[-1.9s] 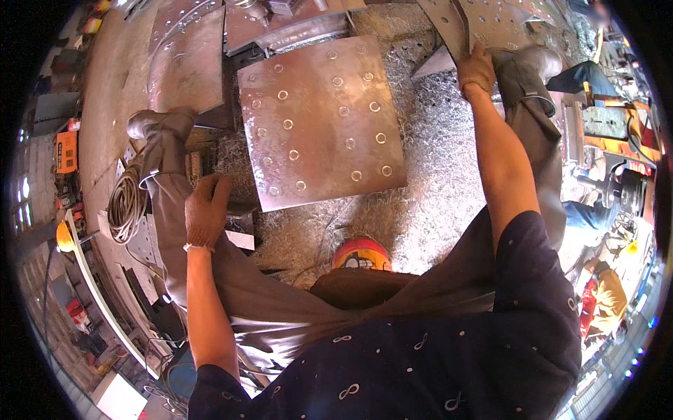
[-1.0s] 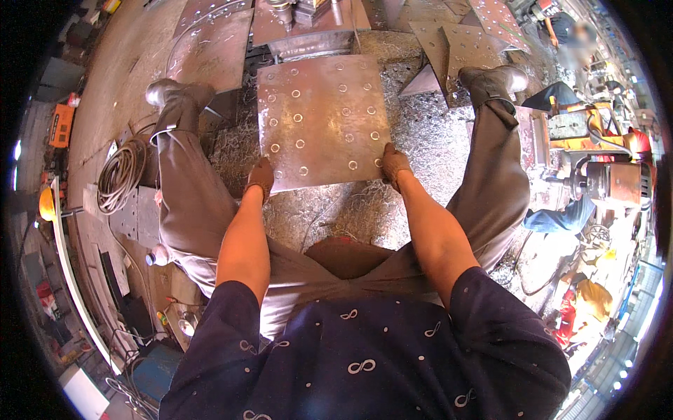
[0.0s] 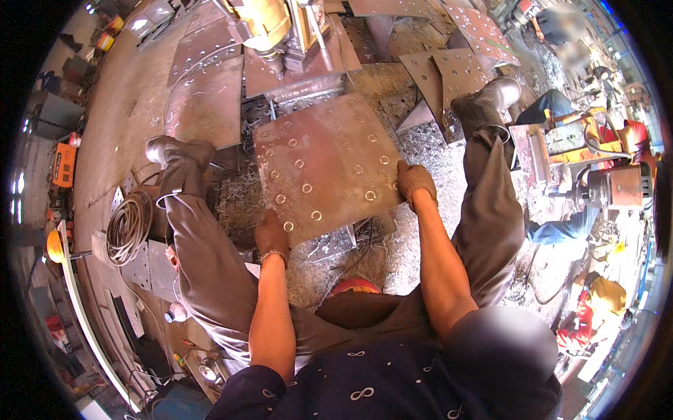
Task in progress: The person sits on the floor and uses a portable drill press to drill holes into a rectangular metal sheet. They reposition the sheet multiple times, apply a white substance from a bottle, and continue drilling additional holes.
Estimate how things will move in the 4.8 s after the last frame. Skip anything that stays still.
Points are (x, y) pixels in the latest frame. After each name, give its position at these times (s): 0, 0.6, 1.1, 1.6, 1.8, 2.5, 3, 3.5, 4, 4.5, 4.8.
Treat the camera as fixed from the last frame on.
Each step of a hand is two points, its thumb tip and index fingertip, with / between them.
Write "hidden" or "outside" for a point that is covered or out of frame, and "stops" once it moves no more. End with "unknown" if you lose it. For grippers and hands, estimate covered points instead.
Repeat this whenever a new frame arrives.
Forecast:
steel I-beam section with marked plates: (329, 170) (331, 167) (319, 164) (324, 169) (322, 169) (327, 173) (329, 177) (335, 181) (340, 190) (332, 203) (332, 202)
left hand: (271, 210)/(277, 217) (283, 212)/(294, 222) (238, 181)/(237, 162) (271, 208)/(260, 194) (251, 195)/(246, 179) (247, 186)/(247, 183) (252, 158)/(252, 155) (250, 187)/(247, 183) (253, 170)/(253, 166) (244, 185)/(243, 185) (248, 210)/(246, 206)
right hand: (402, 162)/(409, 176) (404, 143)/(413, 155) (376, 126)/(380, 131) (367, 97)/(383, 104) (371, 110)/(378, 113) (372, 114)/(381, 116) (398, 134)/(401, 132) (385, 116)/(385, 112) (396, 127)/(399, 126) (386, 138)/(389, 137) (388, 135)/(383, 132)

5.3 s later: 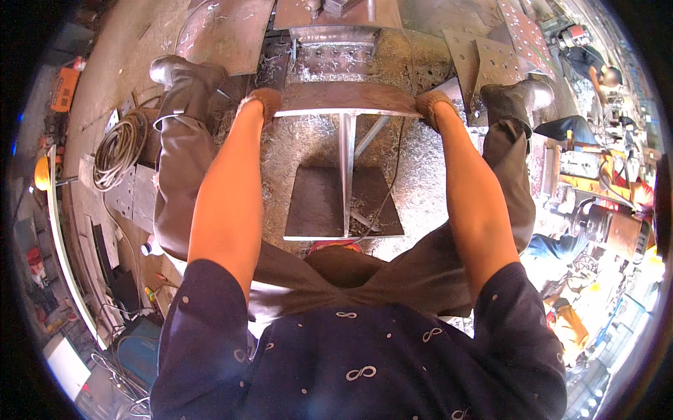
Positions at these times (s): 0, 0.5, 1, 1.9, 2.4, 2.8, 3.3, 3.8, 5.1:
steel I-beam section with marked plates: (346, 157) (337, 152) (337, 136) (326, 104) (331, 106) (329, 105) (329, 103) (335, 104) (323, 111)
left hand: (262, 113)/(263, 114) (261, 111)/(259, 110) (299, 67)/(285, 78) (269, 101)/(266, 108) (285, 158)/(280, 159) (286, 163)/(275, 157) (275, 163)/(275, 159) (279, 161)/(293, 167) (255, 126)/(265, 128)
right hand: (424, 114)/(427, 113) (418, 103)/(413, 93) (396, 84)/(397, 79) (433, 105)/(426, 111) (382, 129)/(399, 120) (387, 137)/(406, 131) (411, 138)/(395, 148) (422, 141)/(405, 152) (409, 112)/(408, 120)

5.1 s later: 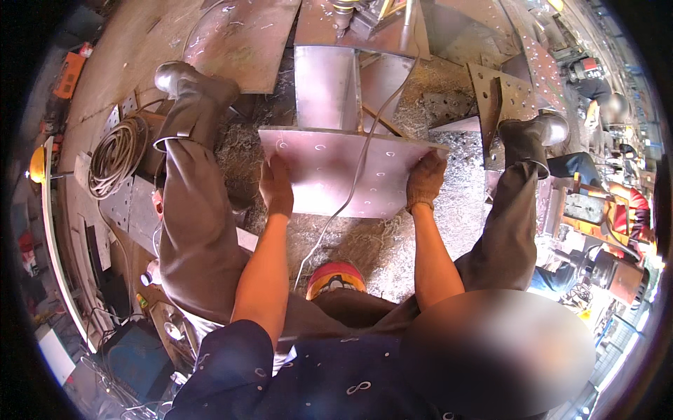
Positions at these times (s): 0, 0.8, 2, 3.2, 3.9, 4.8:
steel I-beam section with marked plates: (350, 142) (353, 182) (348, 140) (343, 130) (350, 139) (353, 138)
grey power cord: (362, 163) (362, 163) (362, 163) (362, 163) (362, 163) (389, 217)
left hand: (276, 147)/(285, 150) (274, 182)/(283, 183) (280, 102)/(278, 125) (280, 143)/(274, 160) (279, 149)/(273, 166) (363, 222)/(356, 219)
right hand: (436, 152)/(433, 158) (436, 166)/(432, 172) (412, 80)/(418, 100) (411, 142)/(413, 157) (411, 152)/(410, 165) (413, 191)/(422, 185)

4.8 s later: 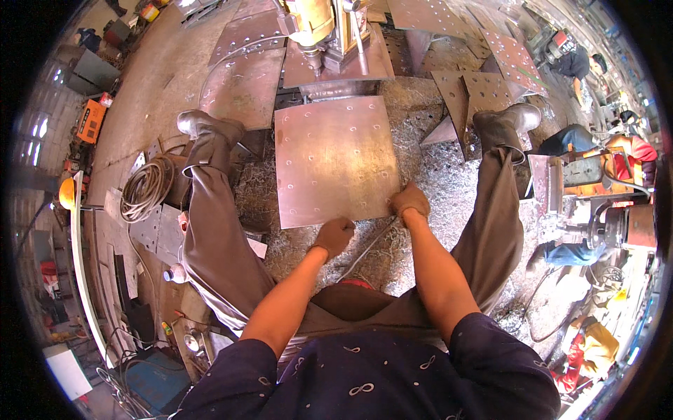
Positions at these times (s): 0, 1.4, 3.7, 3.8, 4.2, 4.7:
yellow portable magnetic drill press: (328, 31) (353, 34) (334, 58) (337, 55) (333, 41) (300, 53)
grey power cord: (387, 227) hidden (357, 94) stops
left hand: (358, 230)/(353, 230) (323, 123)/(328, 128) outside outside (287, 40)/(284, 52) (286, 84)/(280, 89)
right hand: (400, 196)/(410, 191) (377, 47)/(383, 45) outside outside (334, 2)/outside (350, 30)/(350, 30)

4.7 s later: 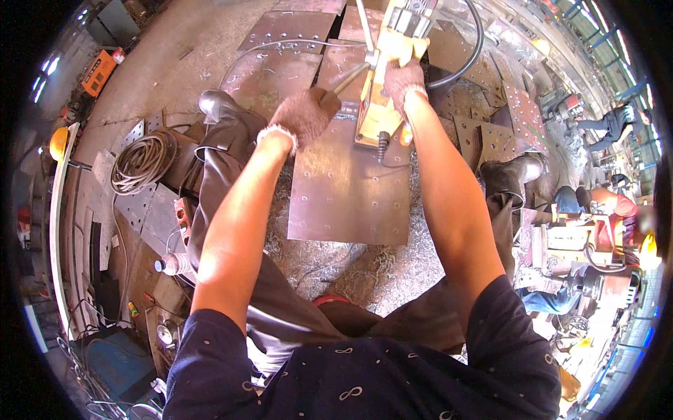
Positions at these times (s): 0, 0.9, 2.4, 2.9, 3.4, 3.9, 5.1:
yellow portable magnetic drill press: (391, 68) (396, 75) (407, 73) (424, 70) (420, 71) (417, 73) (410, 78)
plastic bottle of white coolant: (175, 265) (175, 265) (282, 199) (335, 223) (335, 226) (329, 221) (329, 232)
left hand: (366, 94)/(353, 94) (381, 217)/(379, 203) (286, 190)/(288, 195) (343, 219)/(334, 215) (343, 221)/(337, 219) (335, 214)/(331, 212) (337, 224)/(332, 225)
right hand: (429, 55)/(428, 54) (467, 165)/(471, 147) (490, 159)/(494, 156) (448, 162)/(452, 162) (444, 161)/(448, 162) (442, 163)/(446, 161) (436, 161)/(442, 158)

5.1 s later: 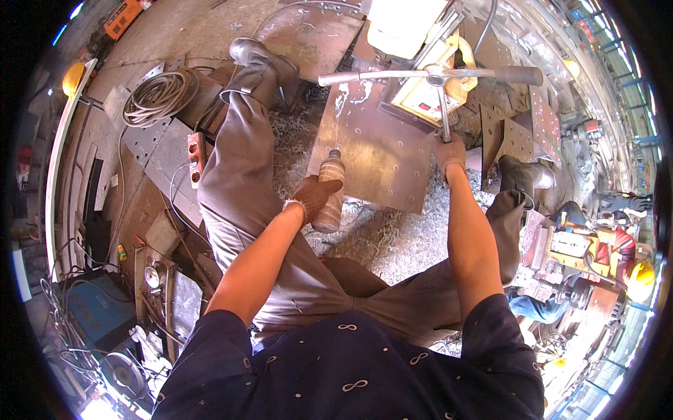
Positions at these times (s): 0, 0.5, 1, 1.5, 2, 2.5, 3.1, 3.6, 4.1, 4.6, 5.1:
plastic bottle of white coolant: (329, 192) (335, 197) (338, 198) (337, 207) (330, 204) (332, 202) (343, 220) (338, 213) (346, 229) (345, 230) (338, 218)
left hand: (341, 182)/(333, 186) (348, 188)/(341, 189) (351, 192)/(344, 192) (351, 198)/(341, 201) (342, 190)/(337, 194) (344, 189)/(339, 194) (355, 205)/(350, 213) (344, 195)/(345, 202) (353, 213)/(355, 220) (351, 210)/(351, 218) (339, 199)/(345, 209)

